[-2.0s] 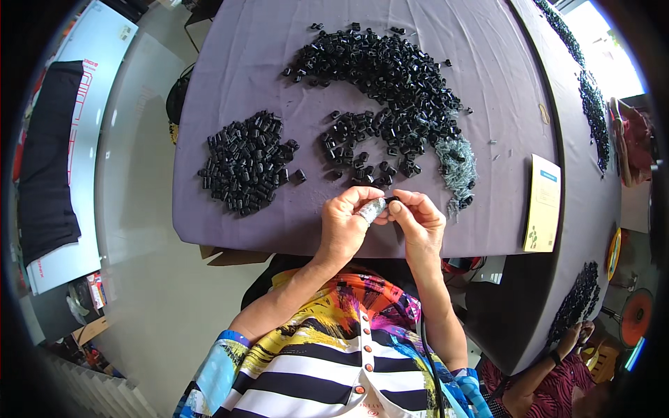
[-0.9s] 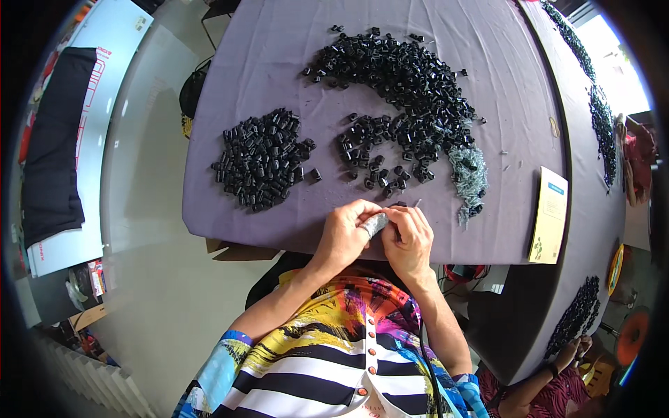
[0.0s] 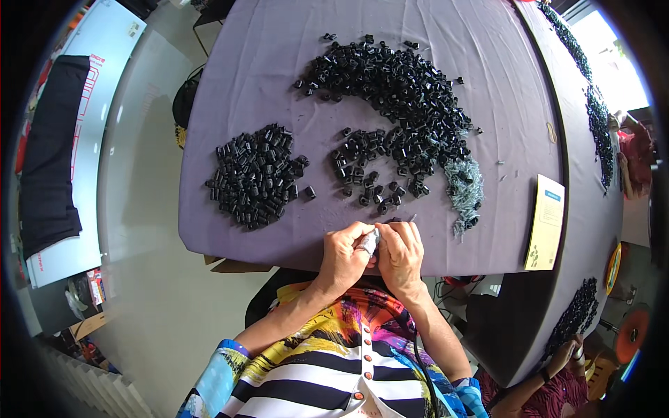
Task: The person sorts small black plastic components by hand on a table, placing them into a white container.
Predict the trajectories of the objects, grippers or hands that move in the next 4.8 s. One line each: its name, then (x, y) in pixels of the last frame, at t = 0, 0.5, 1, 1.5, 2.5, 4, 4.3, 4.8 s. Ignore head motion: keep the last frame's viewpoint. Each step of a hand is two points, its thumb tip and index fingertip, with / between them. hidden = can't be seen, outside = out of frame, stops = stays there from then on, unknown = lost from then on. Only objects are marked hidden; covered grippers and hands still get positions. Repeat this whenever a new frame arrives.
left hand: (370, 236)/(377, 232) (371, 231)/(379, 226) (336, 207)/(336, 205) (341, 200)/(344, 189) (354, 177)/(355, 170) (401, 166)/(408, 160) (400, 166)/(404, 158) (391, 220)/(398, 216)
right hand: (381, 237)/(379, 225) (383, 236)/(383, 228) (425, 226)/(421, 219) (403, 195)/(401, 188) (427, 205)/(427, 199) (421, 222)/(422, 218) stops

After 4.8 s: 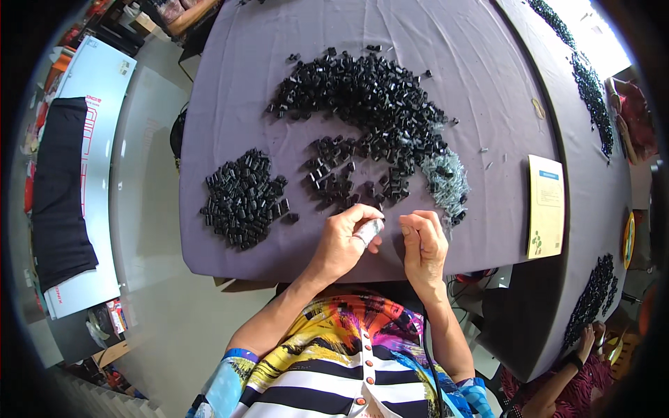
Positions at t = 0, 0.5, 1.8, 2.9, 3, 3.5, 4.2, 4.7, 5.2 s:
small black plastic component: (380, 220) (374, 235) (364, 227) hidden hidden hidden hidden hidden hidden
left hand: (374, 224)/(381, 219) (364, 239)/(374, 233) (354, 229)/(361, 225) (364, 231)/(373, 222) (363, 231)/(373, 222) (365, 225)/(372, 219) (369, 226)/(367, 225) (365, 233)/(367, 234) (360, 234)/(366, 234)
right hand: (409, 224)/(405, 218) (383, 239)/(380, 234) (384, 223)/(384, 211) (381, 227)/(377, 217) (381, 227)/(377, 218) (377, 230)/(372, 219) (381, 235)/(375, 219) (373, 237)/(371, 228) (373, 238)/(369, 232)

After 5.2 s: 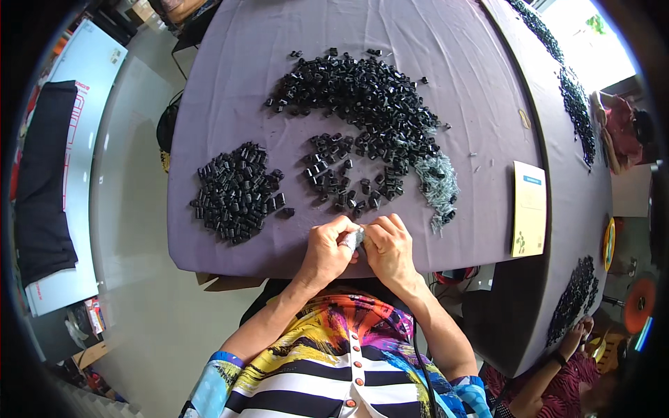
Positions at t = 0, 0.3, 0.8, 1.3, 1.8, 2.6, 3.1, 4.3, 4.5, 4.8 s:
left hand: (352, 233)/(359, 234) (350, 232)/(358, 229) (297, 202)/(298, 201) (309, 189)/(310, 183) (361, 158)/(359, 152) (361, 212)/(370, 203) (359, 216)/(366, 210) (330, 215)/(332, 212) (330, 214)/(331, 208) (326, 214)/(329, 206)
right hand: (365, 237)/(363, 231) (367, 235)/(368, 234) (418, 204)/(417, 201) (419, 176)/(420, 173) (420, 178)/(420, 172) (378, 222)/(377, 218) (376, 228)/(378, 223) (383, 196)/(383, 190) (374, 183)/(374, 176) (367, 170)/(366, 163)

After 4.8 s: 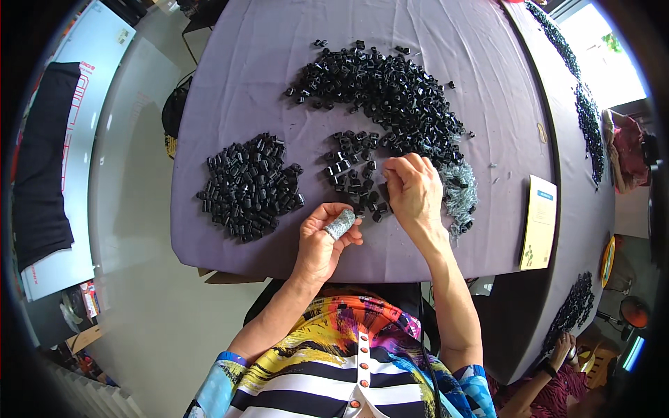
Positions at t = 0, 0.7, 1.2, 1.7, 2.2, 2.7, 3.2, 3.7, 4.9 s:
left hand: (343, 215)/(346, 207) (345, 216)/(347, 207) (347, 214)/(349, 206) (353, 215)/(353, 208) (358, 219)/(361, 212) (359, 224)/(365, 217) (368, 233)/(365, 232) (362, 233)/(366, 235) (314, 210)/(313, 207)
right hand: (388, 172)/(388, 165) (389, 167)/(383, 159) (379, 169)/(373, 157) (379, 215)/(379, 202) (374, 222)/(374, 210) (373, 227)/(372, 215) (376, 238)/(369, 219) (373, 237)/(370, 225) (443, 185)/(442, 181)

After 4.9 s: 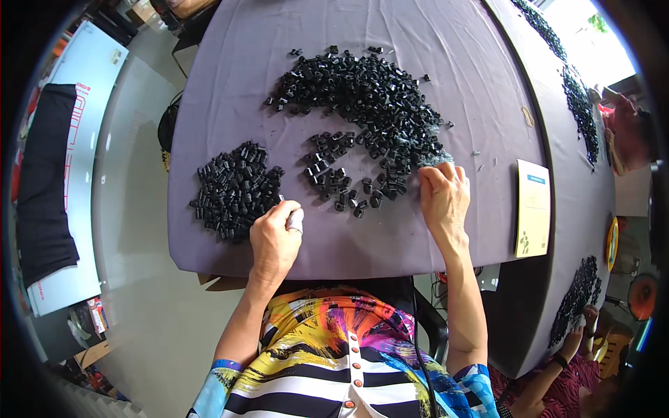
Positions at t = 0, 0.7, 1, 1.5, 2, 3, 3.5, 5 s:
left hand: (298, 211)/(297, 208) (325, 167)/(325, 162) (346, 150)/(347, 143) (336, 160)/(342, 152) (364, 161)/(364, 148) (358, 161)/(363, 156) (362, 208)/(375, 195) (341, 221)/(345, 213)
right hand: (424, 176)/(423, 173) (426, 182)/(424, 177) (403, 209)/(401, 201) (399, 212)/(398, 206) unknown

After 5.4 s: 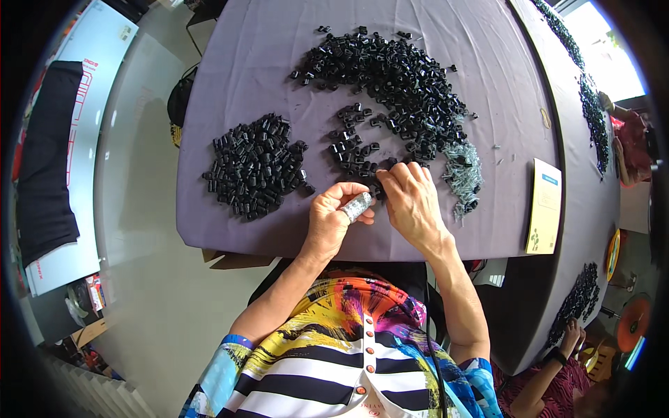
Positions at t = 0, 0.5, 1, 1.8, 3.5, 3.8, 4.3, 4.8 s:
left hand: (362, 197)/(366, 190) (364, 201)/(371, 193) (365, 203)/(373, 196) (371, 215)/(372, 210) (310, 181)/(302, 188) (340, 156)/(340, 151) (361, 142)/(360, 137) (352, 145)/(352, 140)
right hand: (389, 194)/(381, 174) (388, 194)/(388, 187) (377, 207)/(378, 199) (379, 222)/(375, 209) (405, 197)/(404, 188) (407, 193)/(407, 185) stops

